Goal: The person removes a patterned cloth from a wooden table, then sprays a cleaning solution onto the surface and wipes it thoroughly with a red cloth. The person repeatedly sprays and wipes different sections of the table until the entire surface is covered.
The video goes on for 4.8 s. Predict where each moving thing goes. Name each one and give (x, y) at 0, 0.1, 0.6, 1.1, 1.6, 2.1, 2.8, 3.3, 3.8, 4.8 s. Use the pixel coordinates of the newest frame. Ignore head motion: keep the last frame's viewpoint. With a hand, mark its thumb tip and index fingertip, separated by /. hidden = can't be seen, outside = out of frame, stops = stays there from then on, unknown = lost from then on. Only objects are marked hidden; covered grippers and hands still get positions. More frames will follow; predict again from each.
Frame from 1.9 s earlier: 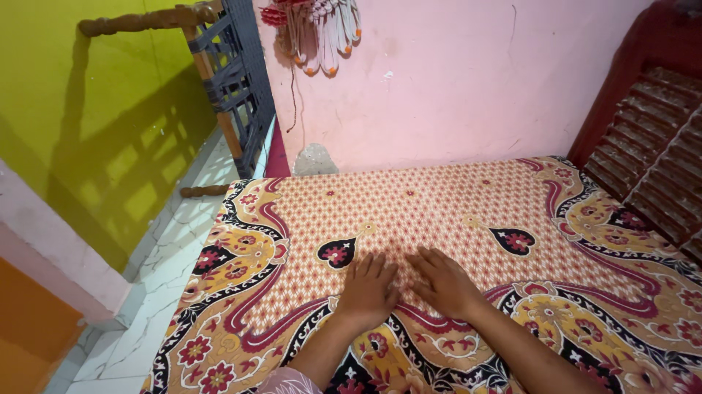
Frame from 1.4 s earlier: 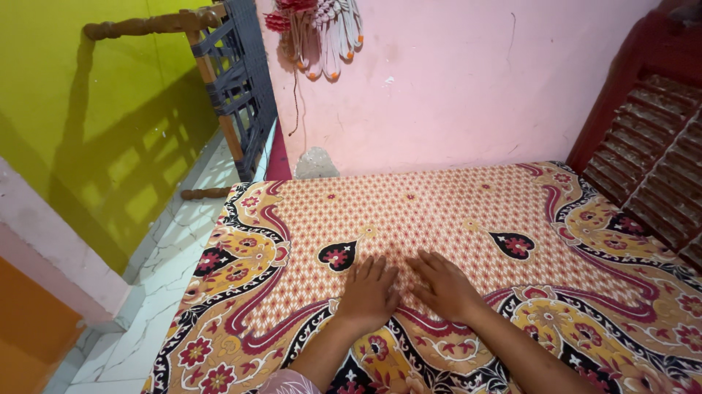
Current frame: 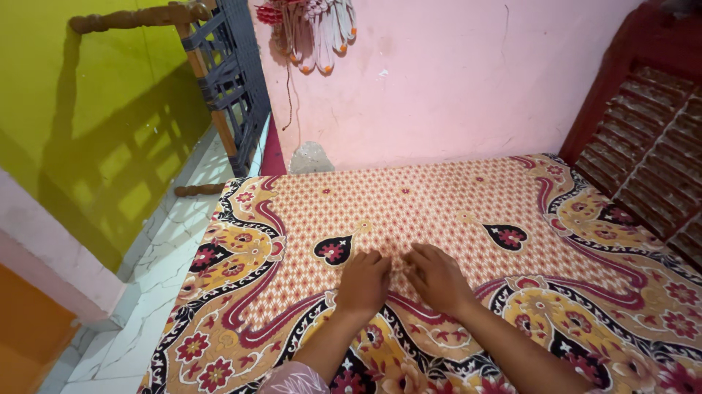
patterned floral tablecloth: (397, 258) (398, 258) (400, 266) (403, 297) (429, 327) outside outside (348, 372) outside hidden
left hand: (387, 273)/(387, 267) (387, 270)/(387, 265) (377, 280)/(381, 274) (383, 307)/(385, 299) (410, 350)/(413, 347) outside/(317, 380) outside/(232, 347) outside/(297, 345) outside outside
right hand: (406, 270)/(408, 255) (406, 269)/(410, 261) (409, 276)/(411, 269) (416, 299)/(418, 295) (428, 345)/(430, 348) outside/(453, 325) (250, 376)/(267, 325) (288, 355)/(295, 328) (457, 351)/(463, 361) outside

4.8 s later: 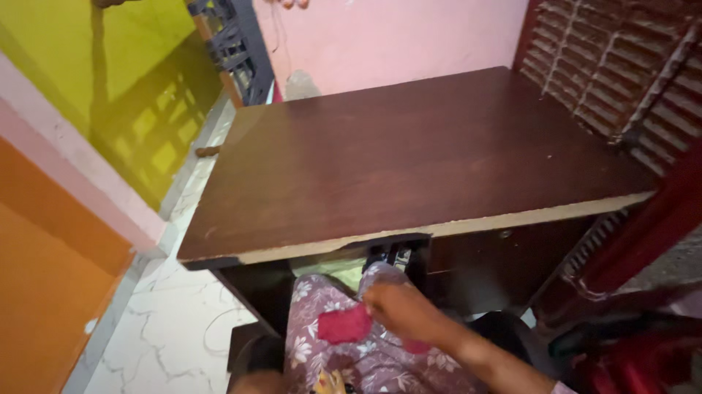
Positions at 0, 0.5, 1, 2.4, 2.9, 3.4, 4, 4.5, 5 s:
red cleaning cloth: (356, 325) (416, 171) (426, 189) stops
clear spray bottle with blue trigger: hidden outside outside outside outside (654, 199) (382, 117) (343, 111) (332, 108)
left hand: (283, 392)/(285, 371) (411, 191)/(396, 152) (653, 283)/(633, 219) outside outside (633, 256)/(640, 162) (422, 138)/(372, 89) (388, 155)/(328, 115) (392, 160)/(333, 125)
right hand: (369, 309)/(370, 308) (433, 107)/(442, 93) outside/(682, 158) outside outside (697, 175)/(678, 121) (398, 70)/(410, 52) (342, 94)/(343, 84) (340, 100)/(344, 85)

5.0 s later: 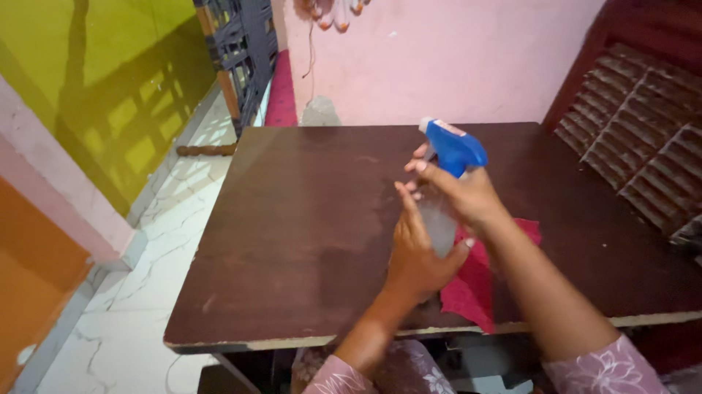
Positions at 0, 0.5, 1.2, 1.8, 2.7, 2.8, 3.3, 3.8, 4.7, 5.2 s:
red cleaning cloth: (477, 276) (477, 276) (477, 276) (477, 276) (463, 252) (421, 249) (369, 246) stops
clear spray bottle with blue trigger: (442, 197) (377, 202) (369, 208) (469, 198) (649, 244) (656, 243) (578, 234) (610, 231) (630, 224) (587, 228)
left hand: (467, 244)/(398, 190) (277, 211)/(253, 207) (291, 211)/(268, 199) (315, 217)/(295, 196) (430, 251)/(429, 247) (392, 248)/(390, 247) (458, 183)/(446, 158) (532, 147)/(531, 150) (543, 140)/(530, 166) (443, 174)/(433, 180)
right hand: (419, 166)/(423, 146) (353, 146)/(360, 151) (342, 150)/(353, 157) (479, 136)/(487, 129) (604, 168)/(615, 165) (591, 172)/(597, 164) (511, 185)/(507, 162) (536, 191)/(534, 173) (542, 191)/(540, 172) (508, 182)/(504, 163)

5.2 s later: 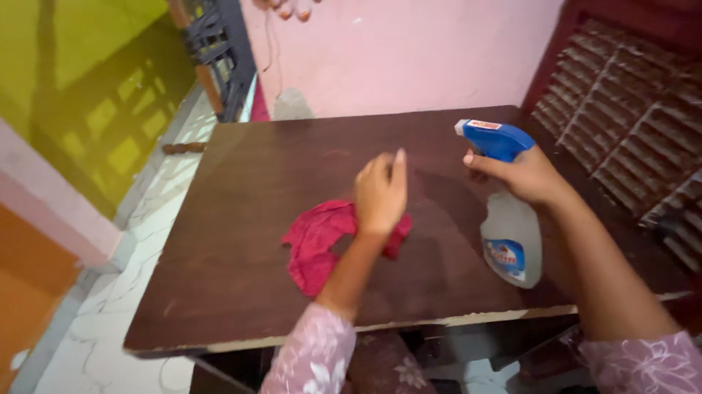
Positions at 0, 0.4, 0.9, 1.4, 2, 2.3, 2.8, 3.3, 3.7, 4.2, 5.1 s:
red cleaning cloth: (329, 235) (319, 242) (351, 254) (403, 239) (407, 237) (407, 236) (407, 234) (358, 249) stops
clear spray bottle with blue trigger: (508, 210) (481, 221) (481, 219) (527, 206) (547, 201) (600, 201) (626, 242) (466, 321) (378, 335) (381, 334) (414, 330)
left hand: (406, 157)/(398, 163) (345, 250)/(325, 232) (353, 251)/(353, 241) (403, 228)/(404, 221) (402, 230)/(403, 223) (404, 230)/(404, 222) (406, 230)/(406, 225) (358, 250)/(352, 240) (286, 277)/(280, 263) (332, 238)/(348, 239) (390, 252)/(390, 247)
right hand: (468, 162)/(465, 142) (417, 183)/(429, 178) (427, 183)/(431, 175) (510, 146)/(507, 145) (551, 125)/(562, 131) (578, 129)/(592, 125) (578, 182)/(598, 164) (415, 268)/(410, 236) (338, 276)/(338, 248) (360, 282)/(363, 279) (389, 290)/(391, 284)

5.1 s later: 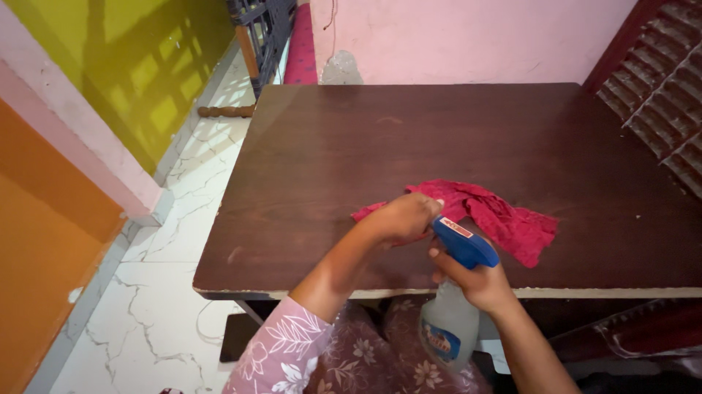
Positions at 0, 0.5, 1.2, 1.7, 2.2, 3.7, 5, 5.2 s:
clear spray bottle with blue trigger: (453, 295) (456, 295) (452, 277) (553, 291) (648, 336) (413, 279) (623, 357) (596, 350)
left hand: (431, 220)/(431, 216) (427, 189)/(422, 212) (322, 210)/(316, 202) (402, 210)/(389, 196) (516, 240)/(505, 219) (292, 256)/(277, 237) (475, 272)/(459, 237) (472, 272)/(456, 236)
right hand: (434, 255)/(436, 249) (429, 251)/(429, 234) (427, 216)/(437, 204) (548, 225)/(560, 214) (679, 265)/outside (387, 220)/(391, 208) (613, 288)/(624, 280) (585, 287)/(589, 283)

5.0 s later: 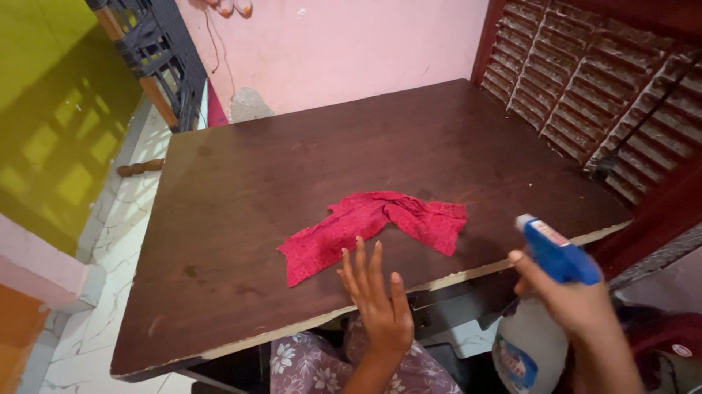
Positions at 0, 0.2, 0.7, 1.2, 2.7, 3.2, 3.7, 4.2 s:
clear spray bottle with blue trigger: (537, 317) (513, 318) (542, 299) (570, 278) (383, 289) (355, 304) (423, 298) (493, 306)
left hand: (395, 274)/(376, 244) (392, 275)/(372, 244) (389, 262)/(369, 232) (392, 262)/(375, 233) (290, 248)/(277, 231) (259, 277)/(236, 259) (294, 276)/(256, 252) (339, 269)/(301, 240)
right hand: (516, 258)/(526, 248) (492, 263)/(497, 258) (538, 231)/(553, 216) (583, 203)/(606, 199) (344, 241)/(349, 221) (311, 271)/(319, 262) (396, 249)/(406, 235) (483, 252)/(494, 228)

